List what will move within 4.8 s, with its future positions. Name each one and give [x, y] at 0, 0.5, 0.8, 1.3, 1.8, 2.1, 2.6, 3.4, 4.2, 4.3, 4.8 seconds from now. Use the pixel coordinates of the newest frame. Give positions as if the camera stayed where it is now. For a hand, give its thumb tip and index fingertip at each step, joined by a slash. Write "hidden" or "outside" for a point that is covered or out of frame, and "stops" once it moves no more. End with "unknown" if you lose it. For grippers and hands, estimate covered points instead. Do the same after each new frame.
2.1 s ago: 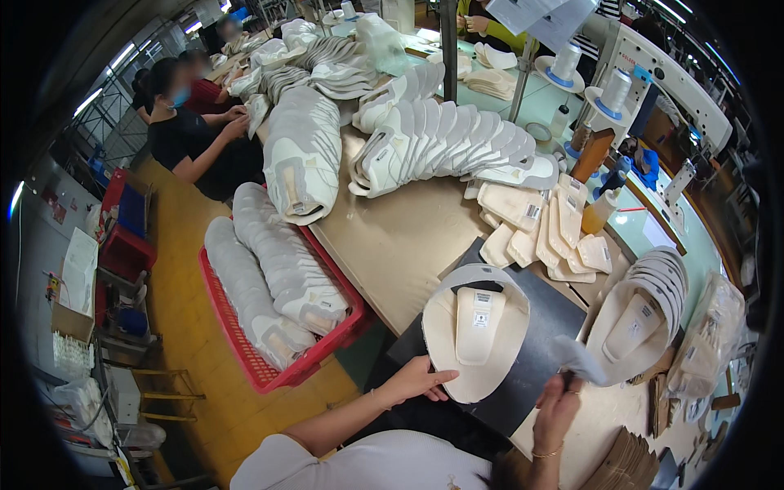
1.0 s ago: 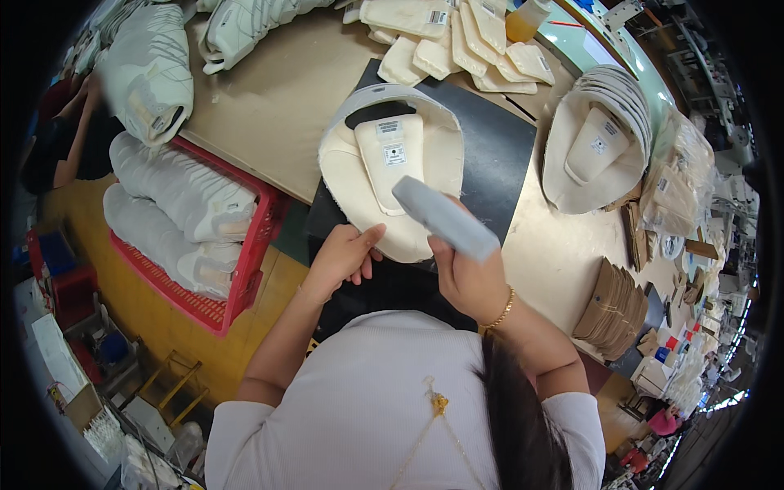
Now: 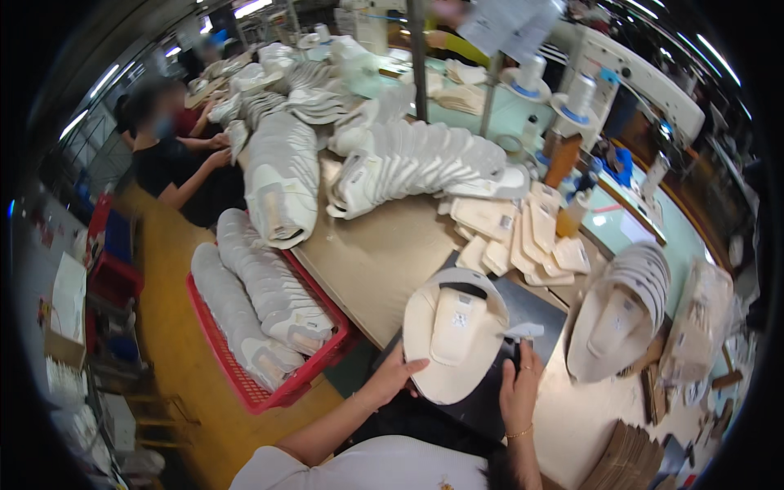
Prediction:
white and grey shoe upper: [454, 334] [440, 320] [576, 342] [607, 331] [601, 324] stops
white and grey shoe upper: [354, 187] [354, 187] [354, 187] [354, 187] [351, 187] [365, 187] [328, 206] [436, 349] [452, 342] [451, 347] [450, 358]
cream shoe tongue with label: hidden hidden hidden hidden [532, 214] [532, 214] [540, 214] [454, 342] stops
left hand: [426, 358]/[424, 345] [411, 377]/[403, 335] [441, 385]/[443, 345] [354, 276]/[354, 268] [352, 186]/[341, 192] [369, 210]/[351, 207] [310, 226]/[309, 215] [403, 339]/[413, 339] [424, 362]/[404, 339] [427, 368]/[410, 349] [435, 391]/[415, 373]
right hand: [503, 366]/[524, 337] [482, 365]/[490, 339] [581, 375]/[597, 361] [606, 359]/[630, 355] [600, 323]/[622, 308] [547, 235]/[558, 226] [545, 221]/[558, 217] [488, 364]/[502, 343] [480, 376]/[477, 366] [478, 377]/[478, 373] [469, 389]/[482, 387]

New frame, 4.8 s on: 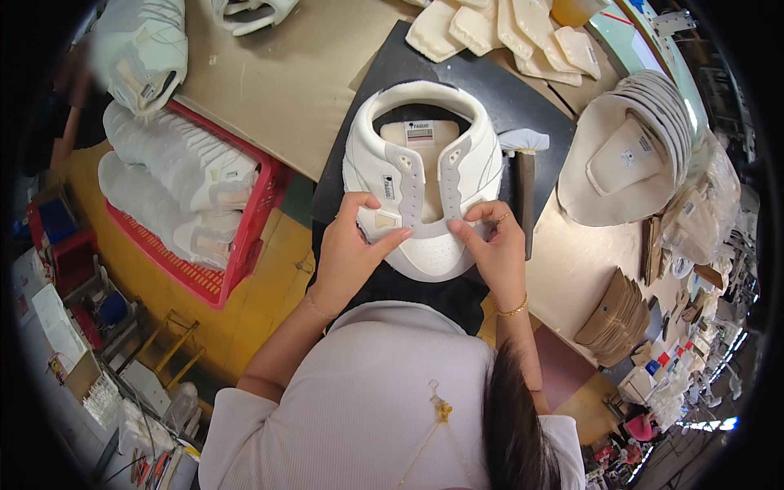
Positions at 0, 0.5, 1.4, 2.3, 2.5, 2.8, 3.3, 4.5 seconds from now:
left hand: [407, 232]/[374, 207] [401, 226]/[368, 199] [400, 221]/[370, 197] [385, 208]/[377, 178] [387, 207]/[396, 189] [393, 207]/[397, 184] [390, 208]/[398, 179] [390, 198]/[402, 179]
right hand: [454, 224]/[470, 219] [450, 221]/[469, 221] [450, 217]/[471, 221] [463, 212]/[453, 201] [461, 209]/[447, 201] [458, 210]/[444, 198] [463, 208]/[445, 190] [466, 203]/[452, 183]

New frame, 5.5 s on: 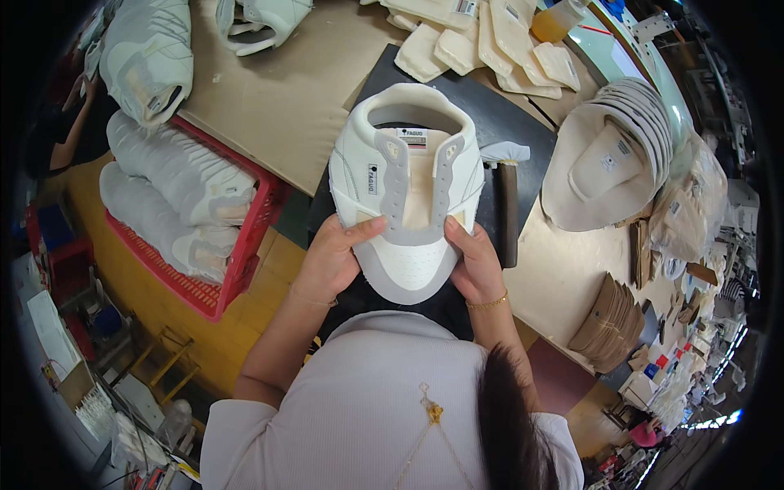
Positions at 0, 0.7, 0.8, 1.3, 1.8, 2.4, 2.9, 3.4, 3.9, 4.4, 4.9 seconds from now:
hammer with cloth-wrapped head: [506, 196] [506, 196] [506, 196] [506, 196] [539, 220] [481, 217] [438, 210] [501, 182] stops
white and grey shoe upper: [408, 192] [405, 189] [415, 187] [402, 160] [404, 161] [400, 159] [403, 157] [372, 168] [444, 153] [577, 177] [584, 179]
cream shoe tongue with label: [418, 178] [411, 176] [411, 175] [398, 153] [401, 153] [399, 152] [400, 149] [375, 157] [453, 153] [587, 170] [590, 174]
left hand: [382, 220]/[384, 193] [375, 217]/[377, 195] [375, 212]/[381, 190] [346, 196]/[323, 163] [380, 207]/[362, 176] [376, 203]/[357, 175] [377, 200]/[355, 172] [320, 192]/[322, 164] [371, 213]/[364, 153] [391, 218]/[390, 180] [392, 225]/[394, 185]
right hand: [448, 219]/[433, 205] [446, 221]/[427, 208] [449, 218]/[433, 207] [475, 205]/[488, 182] [508, 240]/[519, 205] [478, 242]/[480, 197] [457, 237]/[448, 200] [481, 207]/[488, 181] [493, 228]/[480, 198] [581, 217]/[588, 206] [585, 217]/[601, 220]

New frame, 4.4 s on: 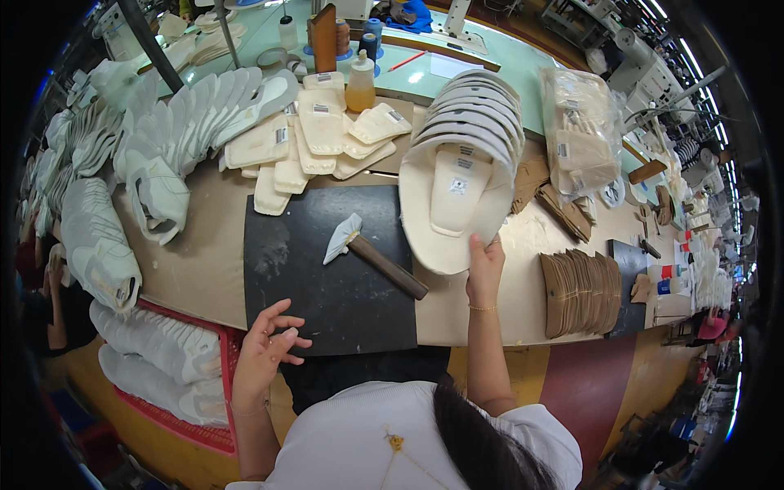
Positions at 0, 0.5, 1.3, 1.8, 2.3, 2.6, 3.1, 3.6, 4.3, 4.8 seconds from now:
hammer with cloth-wrapped head: [375, 257] [375, 257] [375, 257] [375, 257] [362, 248] [383, 231] [387, 251] stops
white and grey shoe upper: [157, 196] [157, 196] [153, 188] [128, 258] [253, 308] [289, 298] [293, 293] [290, 294] [306, 300] [309, 300]
cream shoe tongue with label: [321, 121] [321, 121] [326, 117] [316, 111] [301, 221] [299, 287] stops
left hand: [293, 329]/[288, 301] [301, 333]/[295, 303] [160, 187]/[161, 190] [142, 281]/[138, 266] [231, 330]/[230, 325] [274, 307]/[277, 301] [244, 308]/[224, 283] [260, 318]/[230, 301] [310, 338]/[279, 316] [316, 340]/[280, 321]
right hand: [475, 232]/[480, 218] [481, 229]/[502, 219] [323, 127]/[347, 109] [319, 109]/[336, 114] [369, 266]/[366, 237] [393, 257]/[390, 237] [344, 315]/[352, 280] [352, 297]/[350, 278] [353, 320]/[368, 305] [353, 318]/[368, 303]

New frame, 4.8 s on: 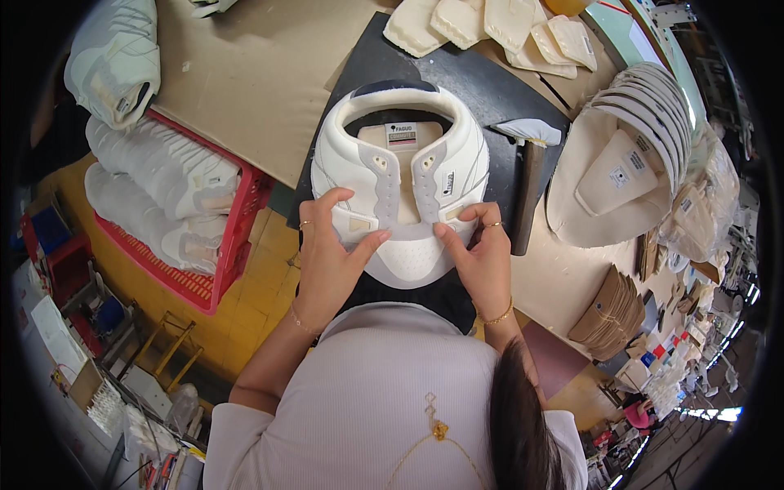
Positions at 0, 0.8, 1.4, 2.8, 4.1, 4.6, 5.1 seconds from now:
hammer with cloth-wrapped head: [530, 181] [530, 181] [530, 181] [530, 181] [528, 157] [466, 207] [506, 280]
white and grey shoe upper: [401, 184] [399, 185] [396, 172] [405, 184] [396, 152] [401, 144] [401, 144]
cream shoe tongue with label: [403, 165] [404, 166] [408, 175] [413, 170] [395, 151] [398, 138] [400, 138]
left hand: [382, 235]/[346, 193] [380, 230]/[347, 192] [362, 221]/[371, 193] [357, 236]/[387, 199] [358, 215]/[349, 181] [371, 206]/[361, 173] [371, 204]/[361, 171]
right hand: [440, 228]/[465, 219] [439, 223]/[462, 217] [438, 222]/[436, 195] [453, 256]/[415, 217] [515, 177]/[542, 146] [465, 233]/[472, 197] [477, 277]/[492, 233]

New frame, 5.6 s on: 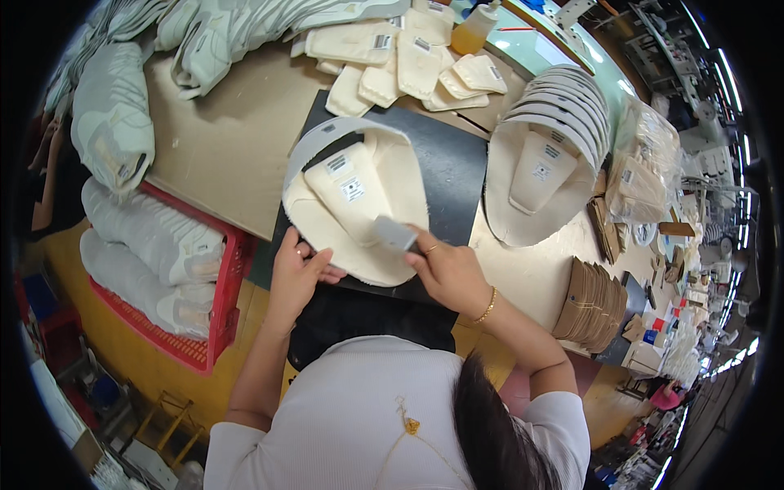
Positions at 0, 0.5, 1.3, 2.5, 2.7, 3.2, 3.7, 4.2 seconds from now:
hammer with cloth-wrapped head: [404, 239] [450, 174] [465, 185] [421, 176] [423, 172] [420, 174] [427, 178] [425, 180]
white and grey shoe upper: [355, 201] [332, 214] [527, 207] [532, 187] stops
cream shoe tongue with label: [350, 192] [330, 203] [530, 201] [539, 181] stops
white and grey shoe upper: [202, 58] [202, 58] [202, 58] [202, 58] [202, 58] [202, 58] [202, 58] [210, 37]
left hand: [329, 247]/[319, 225] [308, 250]/[293, 221] [419, 267]/[426, 225] [443, 215]/[449, 197] [442, 215]/[447, 200] [406, 180]/[411, 154] [275, 105]/[264, 85] [217, 56]/[189, 65]
right hand: [412, 252]/[411, 220] [444, 206]/[460, 178] [553, 236]/[553, 227] [577, 220]/[580, 215] [598, 226]/[609, 218] [412, 214]/[420, 186] [404, 227]/[402, 214] [402, 228]/[400, 218]

